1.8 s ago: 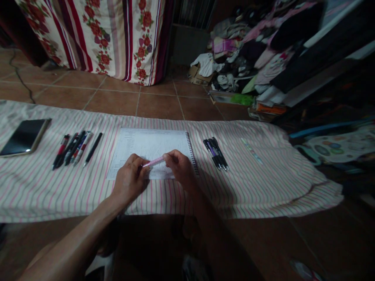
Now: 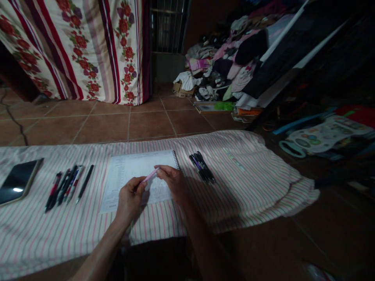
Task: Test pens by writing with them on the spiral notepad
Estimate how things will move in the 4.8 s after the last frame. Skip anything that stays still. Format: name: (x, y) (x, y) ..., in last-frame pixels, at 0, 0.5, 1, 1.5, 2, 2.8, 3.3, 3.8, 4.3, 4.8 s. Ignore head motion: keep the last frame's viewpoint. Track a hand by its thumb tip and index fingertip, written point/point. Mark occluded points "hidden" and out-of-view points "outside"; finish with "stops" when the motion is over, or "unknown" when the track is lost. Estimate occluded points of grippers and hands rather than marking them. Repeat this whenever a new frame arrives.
pink pen: (151, 176) (146, 176) (138, 179) (137, 180) (140, 179) (143, 177) (154, 178) stops
left hand: (146, 182)/(148, 180) (140, 182)/(142, 180) (137, 182)/(138, 179) (138, 183)/(138, 180) (141, 184)/(142, 183) (145, 184)/(145, 183) (139, 183)/(148, 178) (152, 197)/(154, 184) (153, 199)/(160, 187) (159, 205)/(161, 192)
right hand: (158, 170)/(155, 167) (154, 171)/(151, 169) (146, 172)/(142, 168) (143, 175)/(138, 170) (146, 173)/(142, 171) (148, 172)/(145, 165) (162, 164)/(166, 161) (159, 165)/(159, 164) (158, 165)/(157, 164) (155, 165)/(153, 166)

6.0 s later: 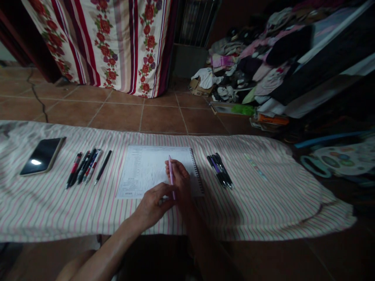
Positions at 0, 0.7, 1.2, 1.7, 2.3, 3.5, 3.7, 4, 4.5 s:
pink pen: (172, 178) (172, 180) (172, 177) (168, 172) (155, 184) (148, 185) stops
left hand: (176, 202)/(178, 191) (178, 208)/(179, 192) (173, 202)/(177, 181) (174, 238)/(177, 236) (143, 232)/(150, 215) (141, 227)/(152, 206) stops
right hand: (173, 163)/(171, 162) (172, 164)/(169, 161) (167, 172)/(165, 159) (154, 174)/(152, 174) (138, 190)/(138, 190) (134, 190)/(132, 192) stops

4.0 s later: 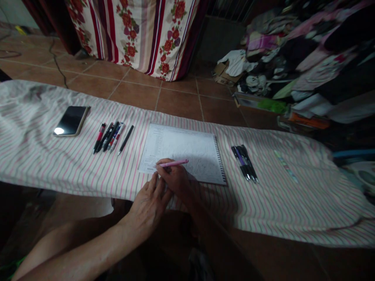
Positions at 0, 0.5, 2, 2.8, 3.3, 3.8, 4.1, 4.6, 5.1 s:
pink pen: (172, 163) (173, 162) (305, 167) (290, 165) (288, 163) (290, 167) stops
left hand: (162, 200)/(173, 184) (162, 198)/(175, 184) (208, 201)/(203, 205) (202, 204)/(204, 205) (200, 205)/(204, 209) (202, 201)/(198, 206) (187, 176)/(185, 177) (133, 147)/(134, 146) (124, 146)/(125, 144)
right hand: (158, 167)/(156, 169) (158, 168)/(156, 169) (306, 177)/(305, 176) (292, 172)/(295, 173) (293, 174)/(292, 170) (315, 164)/(308, 158) (241, 162)/(236, 155) (162, 178)/(155, 171) (165, 172)/(159, 167)

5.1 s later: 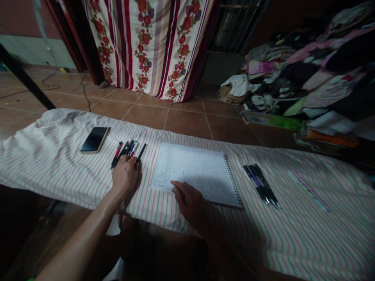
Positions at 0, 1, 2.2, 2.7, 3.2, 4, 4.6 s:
slim black pen: (140, 155) (164, 160) (188, 172) (187, 172) (185, 171) (184, 171) (182, 170)
left hand: (137, 163)/(138, 161) (173, 167)/(172, 162) (206, 173)/(202, 169) (206, 173)/(202, 171) (206, 172)/(199, 169) (202, 173)/(197, 170) (200, 172)/(195, 169)
right hand: (176, 190)/(170, 184) (186, 179)/(182, 173) (214, 170)/(207, 174) (211, 171)/(206, 175) (212, 169)/(206, 174) (209, 173)/(204, 171) (209, 171)/(204, 176)

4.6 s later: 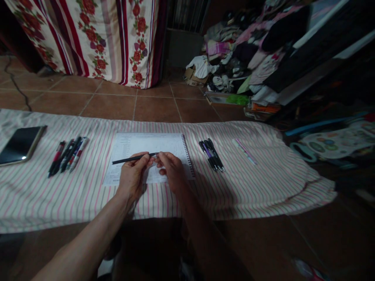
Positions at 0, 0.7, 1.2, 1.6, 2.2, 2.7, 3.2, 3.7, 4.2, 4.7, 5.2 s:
slim black pen: (134, 158) (134, 159) (134, 159) (134, 159) (134, 160) (134, 160) (134, 160) (136, 161) (137, 161) (135, 161) (124, 161)
small pen tip cone: hidden hidden (160, 154) (162, 154) (170, 154) (170, 160) stops
left hand: (151, 156)/(148, 153) (150, 157)/(148, 154) (147, 157)/(146, 154) (146, 157)/(145, 155) (146, 157)/(145, 155) (146, 158)/(146, 156) (147, 159)/(146, 157) (148, 160)/(148, 158) (151, 160)/(150, 159) (149, 161)/(149, 159) (137, 161)/(137, 159)
right hand: (160, 153)/(157, 159) (160, 153)/(158, 153) (162, 153)/(159, 151) (165, 152)/(161, 152) (172, 155)/(167, 153) (174, 161)/(169, 161) (173, 158)/(169, 157) (168, 157)/(164, 155) (164, 160)/(160, 158) (168, 158)/(164, 158) (177, 157)/(172, 157)

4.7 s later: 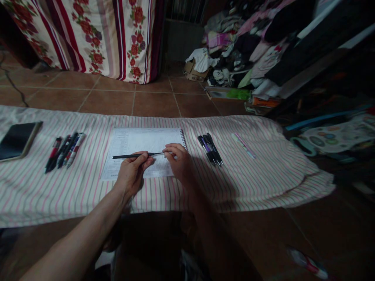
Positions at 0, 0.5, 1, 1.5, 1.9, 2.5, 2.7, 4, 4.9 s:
slim black pen: (132, 156) (121, 156) (109, 156) (111, 156) (113, 156) (123, 158) (124, 158) (140, 146) (126, 160)
thin ink refill: (156, 154) (157, 153) (155, 150) (149, 152) (145, 156) (147, 161) (148, 161) hidden (138, 169)
left hand: (147, 156)/(146, 154) (134, 156)/(134, 154) (125, 155)/(124, 153) (127, 156)/(126, 153) (128, 157)/(129, 155) (135, 158)/(136, 160) (136, 158)/(137, 161) (135, 158)/(139, 163) (133, 164)/(138, 156)
right hand: (166, 152)/(162, 153) (175, 152)/(170, 151) (173, 150)/(169, 150) (160, 153)/(158, 153) (155, 157)/(153, 155) (142, 161)/(141, 158) (143, 160)/(141, 160) (159, 150)/(157, 149) (145, 158)/(142, 159)

